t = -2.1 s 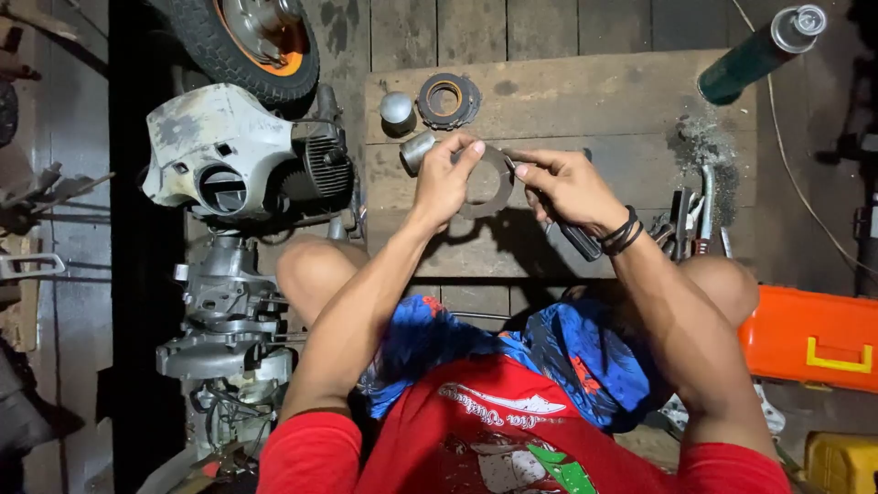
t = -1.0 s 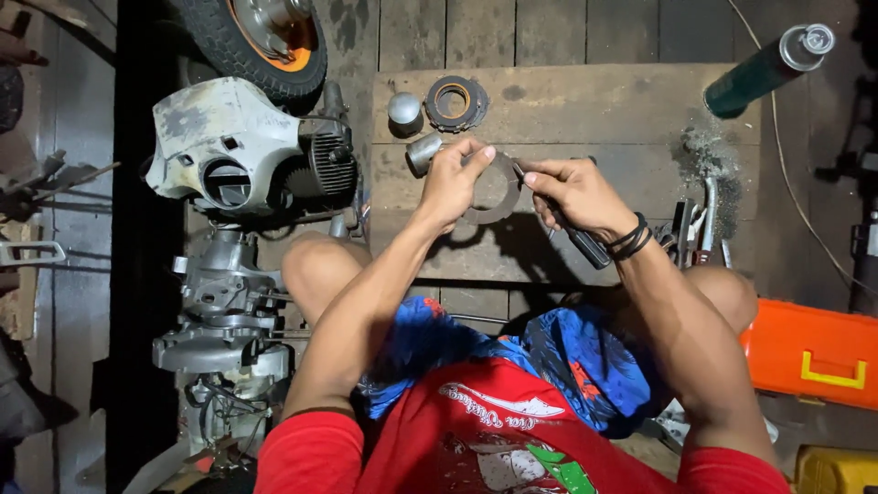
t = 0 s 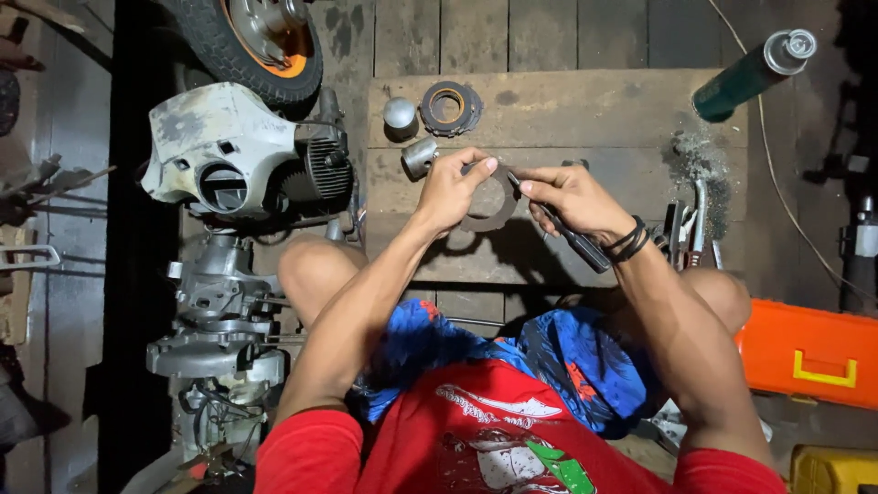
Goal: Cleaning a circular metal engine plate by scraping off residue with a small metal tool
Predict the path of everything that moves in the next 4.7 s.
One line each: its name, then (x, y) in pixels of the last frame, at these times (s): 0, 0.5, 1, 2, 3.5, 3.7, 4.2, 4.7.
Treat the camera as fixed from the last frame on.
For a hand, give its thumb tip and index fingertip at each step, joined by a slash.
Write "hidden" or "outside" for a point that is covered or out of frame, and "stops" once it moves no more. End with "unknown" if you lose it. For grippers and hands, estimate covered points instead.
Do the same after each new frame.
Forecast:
ring-shaped metal clutch plate: (484, 196) (486, 195) (488, 194) (490, 197) (503, 178) stops
black-handled metal scraper tool: (564, 228) (567, 227) (571, 227) (571, 228) (585, 205) (588, 210) stops
left hand: (490, 166)/(494, 171) (495, 165)/(499, 172) (495, 166)/(499, 170) (498, 165)/(501, 171) (509, 144)/(508, 152) (506, 143)/(508, 152) (512, 152)/(514, 158) (513, 156)/(514, 160)
right hand: (530, 186)/(514, 171) (534, 184)/(519, 171) (536, 185)/(518, 170) (535, 183)/(520, 171) (544, 156)/(537, 150) (550, 165)/(537, 155) (543, 165)/(534, 157) (551, 170)/(542, 164)

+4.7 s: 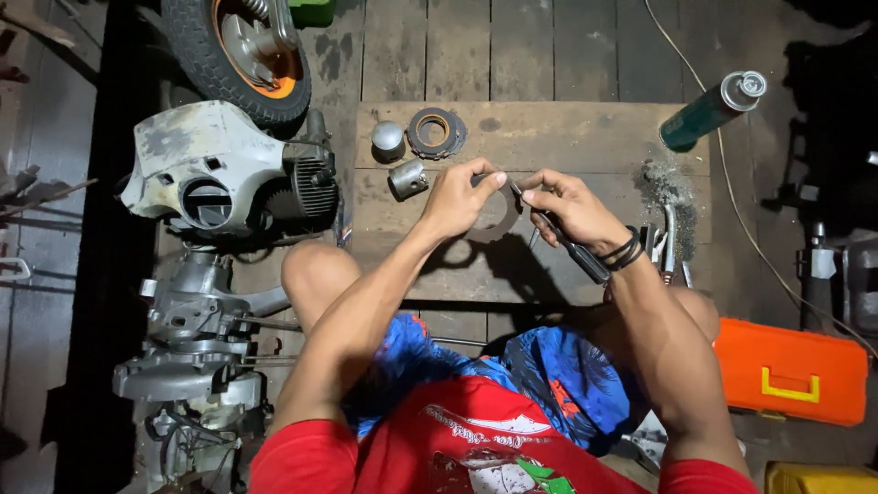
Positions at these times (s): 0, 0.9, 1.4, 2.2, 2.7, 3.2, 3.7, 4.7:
black-handled metal scraper tool: (565, 239) (560, 236) (557, 235) (558, 235) (564, 238) (559, 235) (564, 234) (564, 213)
left hand: (497, 182)/(498, 186) (496, 177)/(499, 180) (499, 180)/(502, 181) (500, 179)/(504, 181) (498, 177)/(500, 184) (499, 175)/(501, 181) (499, 176)/(505, 178) (486, 159)/(491, 165)
right hand: (532, 195)/(523, 191) (529, 192)/(519, 188) (528, 190)/(522, 186) (526, 189)/(522, 185) (530, 195)/(524, 192) (528, 188)/(524, 185) (532, 188)/(527, 188) (533, 184)/(546, 181)

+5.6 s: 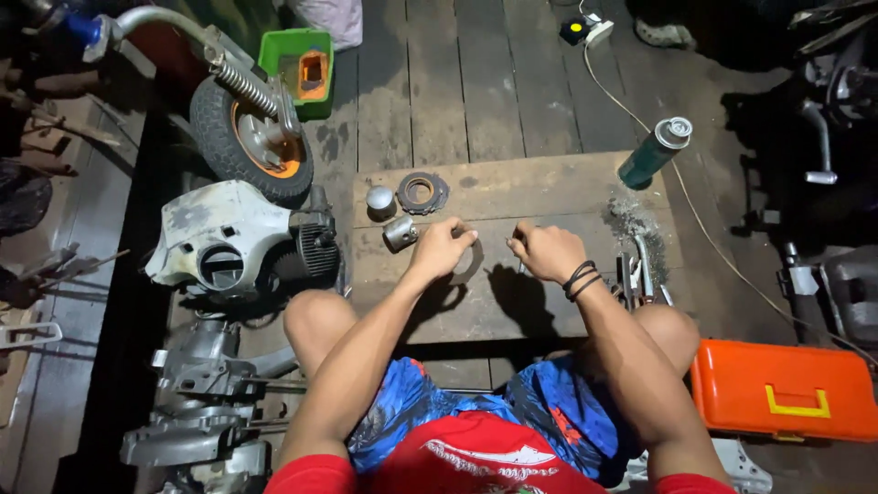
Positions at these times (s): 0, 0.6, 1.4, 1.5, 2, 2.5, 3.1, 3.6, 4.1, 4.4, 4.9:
ring-shaped metal clutch plate: (461, 254) (467, 257) (472, 261) (472, 262) (479, 269) (477, 268) (485, 246) (516, 208) (477, 243) (469, 240) (475, 230)
black-handled metal scraper tool: (523, 239) (518, 249) (519, 246) (519, 247) (524, 235) (515, 244) (533, 235) (562, 232) (529, 234) (520, 237) (531, 250)
left hand: (473, 237)/(467, 238) (479, 243)/(472, 237) (489, 245)/(479, 241) (489, 243)/(478, 240) (484, 234)/(480, 249) (482, 230)/(478, 248) (484, 229)/(474, 224) (474, 226)/(467, 214) (480, 228)/(475, 225) (472, 220)/(468, 218) (466, 215)/(457, 205)
right hand: (515, 244)/(524, 243) (489, 251)/(506, 253) (496, 251)/(499, 255) (495, 252)/(498, 254) (502, 230)/(510, 250) (489, 255)/(496, 248) (507, 223)/(510, 234) (552, 197)/(547, 204) (504, 226)/(504, 232) (493, 238)/(497, 239) (501, 228)/(505, 231)

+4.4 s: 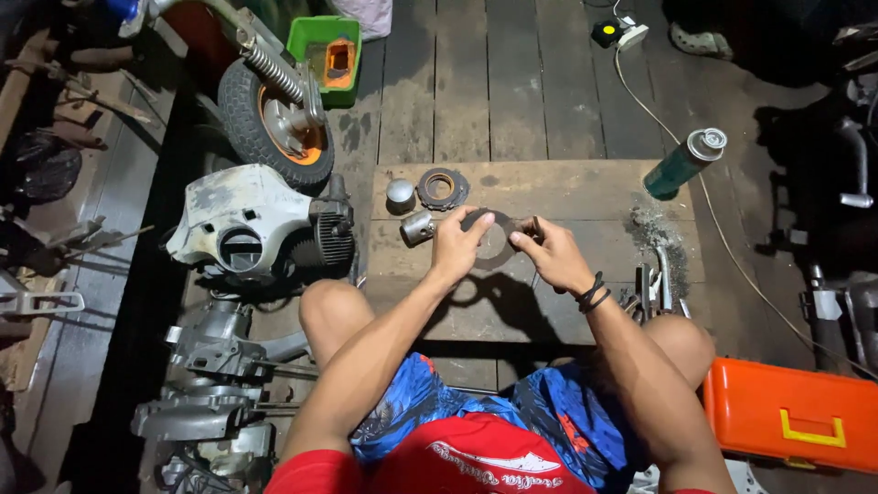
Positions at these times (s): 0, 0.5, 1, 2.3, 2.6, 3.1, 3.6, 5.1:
ring-shaped metal clutch plate: (488, 239) (495, 229) (470, 203) (469, 212) stops
black-handled metal scraper tool: (540, 239) (551, 253) (551, 266) (510, 234) stops
left hand: (493, 218)/(488, 216) (487, 213)/(479, 202) (445, 192)/(458, 209) (452, 194)/(460, 208) (449, 199)/(459, 212) (455, 199)/(464, 215) (453, 198)/(462, 213) (448, 195)/(457, 207)
right hand: (514, 238)/(517, 240) (521, 229)/(525, 232) (538, 221)/(517, 244) (510, 240)/(513, 238) (511, 240)/(513, 239) (512, 238)/(520, 243) (514, 239)/(521, 243) (508, 245)/(517, 246)

